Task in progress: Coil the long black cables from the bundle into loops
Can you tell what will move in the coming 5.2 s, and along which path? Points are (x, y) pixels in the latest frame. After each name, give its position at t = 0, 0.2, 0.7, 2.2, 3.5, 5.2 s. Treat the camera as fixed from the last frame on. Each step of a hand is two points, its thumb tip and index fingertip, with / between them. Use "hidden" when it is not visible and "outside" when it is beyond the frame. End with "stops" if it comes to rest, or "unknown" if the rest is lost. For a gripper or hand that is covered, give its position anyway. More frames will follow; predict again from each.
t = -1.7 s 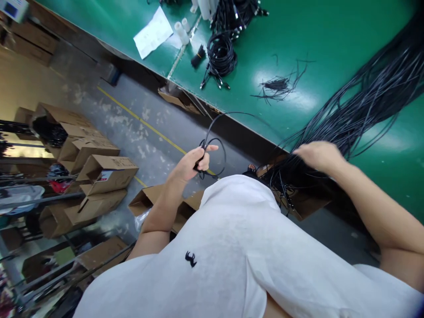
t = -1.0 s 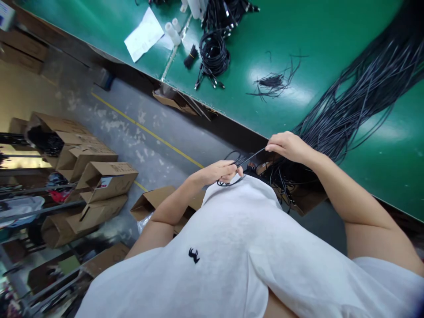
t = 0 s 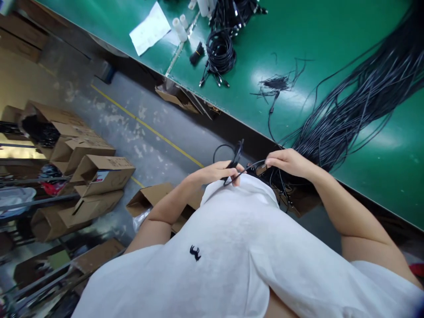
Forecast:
long black cable: (232, 163) (233, 170) (195, 145) (277, 163) outside outside
left hand: (238, 170)/(240, 174) (218, 166)/(222, 177) (211, 146)/(213, 147) (272, 161)/(272, 156) (269, 161)/(263, 160) (258, 187)/(262, 185)
right hand: (267, 159)/(271, 166) (291, 141)/(293, 148) (272, 162)/(280, 165) (307, 163)/(300, 167) outside (414, 169)/(397, 176)

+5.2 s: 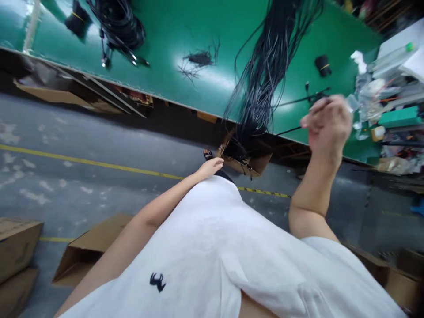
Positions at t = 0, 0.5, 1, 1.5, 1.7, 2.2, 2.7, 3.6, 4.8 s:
long black cable: (301, 127) (319, 118) (237, 139) (128, 149) (127, 127) (199, 157) (166, 158) (76, 149) (160, 136)
left hand: (223, 165)/(226, 162) (244, 157)/(240, 135) (187, 159)/(185, 164) (36, 222)/(38, 209) (114, 190)/(120, 187) (198, 156)/(201, 162) (135, 147)/(144, 146) (52, 167)/(71, 173) (147, 131)/(150, 143)
right hand: (310, 101)/(303, 110) (384, 47)/(355, 62) unknown

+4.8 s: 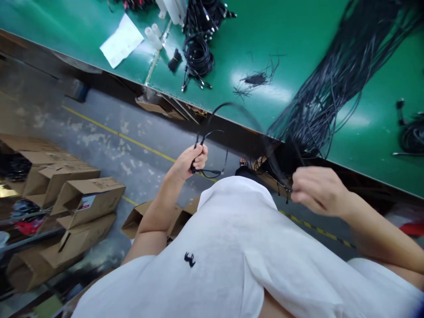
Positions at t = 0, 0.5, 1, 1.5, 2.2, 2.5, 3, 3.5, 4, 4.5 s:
long black cable: (209, 150) (175, 156) (217, 171) (161, 154) (222, 187) (197, 170) (185, 179) (234, 160) (264, 146) (280, 124)
left hand: (200, 145)/(200, 154) (202, 155)/(202, 157) (208, 165)/(213, 171) (138, 148)/(138, 153) (222, 178)/(222, 187) (179, 154)/(186, 161) (183, 171)/(188, 171) (233, 170)/(235, 168) (244, 164)/(242, 163) (253, 120)/(246, 124)
right hand: (297, 168)/(302, 175) (254, 178)/(263, 182) (280, 144)/(281, 148) (293, 155)/(296, 162) (248, 165)/(253, 167) (274, 160)/(277, 163) (295, 162)/(294, 166) (242, 165)/(240, 170) (247, 157)/(244, 154) (267, 144)/(265, 149)

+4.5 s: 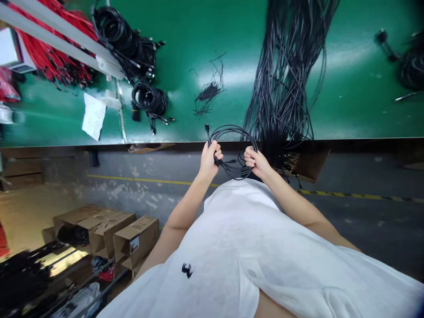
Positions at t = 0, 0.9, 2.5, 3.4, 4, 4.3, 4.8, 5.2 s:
long black cable: (232, 150) outside (352, 149) (352, 149) hidden hidden hidden hidden
long black cable: hidden hidden (308, 159) (259, 162) (181, 177) (224, 190) (191, 193) (190, 186)
left hand: (218, 138)/(215, 143) (249, 154)/(250, 152) (251, 190)/(254, 186) (203, 188)/(203, 191) (142, 205)/(146, 196) (220, 197)/(225, 186) (163, 200)/(172, 194) (176, 196)/(186, 187)
right hand: (246, 150)/(249, 152) outside (317, 167)/(310, 173) unknown

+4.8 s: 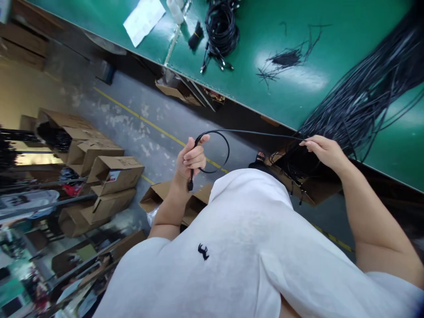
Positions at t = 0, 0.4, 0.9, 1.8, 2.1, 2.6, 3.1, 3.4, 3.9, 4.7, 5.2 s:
long black cable: (213, 148) (214, 142) (222, 159) (237, 153) (224, 153) (184, 130) (238, 156) (234, 162) (221, 137) (237, 149) (236, 157)
left hand: (186, 137)/(200, 135) (200, 141)/(214, 138) (201, 152)/(214, 158) (243, 151)/(250, 162) (222, 139)/(234, 144) (170, 126)/(181, 118) (241, 154)/(247, 164) (215, 147)/(215, 164) (228, 130)/(232, 138) (254, 153)/(255, 160) (241, 151)/(245, 163)
right hand: (306, 143)/(303, 148) (290, 143)/(287, 139) (298, 129)/(293, 128) (276, 146)/(276, 154) (298, 133)/(298, 137) (306, 152)/(314, 159) (265, 136)/(268, 146) (275, 134)/(273, 138) (262, 187)/(272, 192) (261, 156)/(263, 161) (299, 130)/(296, 135)

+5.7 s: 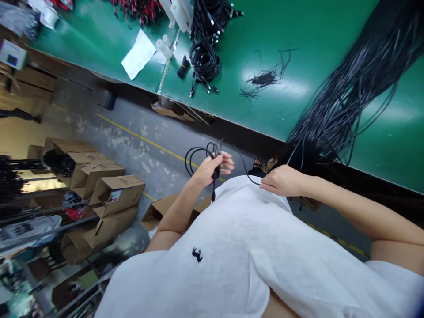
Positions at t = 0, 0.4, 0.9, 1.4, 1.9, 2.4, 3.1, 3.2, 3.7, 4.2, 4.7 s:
long black cable: (209, 161) (225, 160) (236, 168) (230, 165) (237, 173) (190, 170) (239, 178) (237, 178) (241, 175) (243, 180) (244, 179)
left hand: (224, 154)/(228, 158) (243, 169)/(247, 176) (231, 170)/(235, 180) (246, 174)/(246, 177) (240, 182)/(243, 191) (169, 157)/(179, 153) (234, 172)/(240, 178) (230, 171)/(237, 179) (232, 189)/(234, 196) (235, 175)/(235, 173) (229, 169)/(230, 165)
right hand: (258, 186)/(269, 190) (267, 163)/(271, 168) (313, 133)/(317, 137) (249, 182)/(259, 183) (261, 168)/(262, 171) (258, 162)/(257, 164) (250, 164)/(257, 169) (256, 161)/(258, 163) (240, 170)/(235, 162) (244, 169)/(244, 159) (250, 168)/(250, 168)

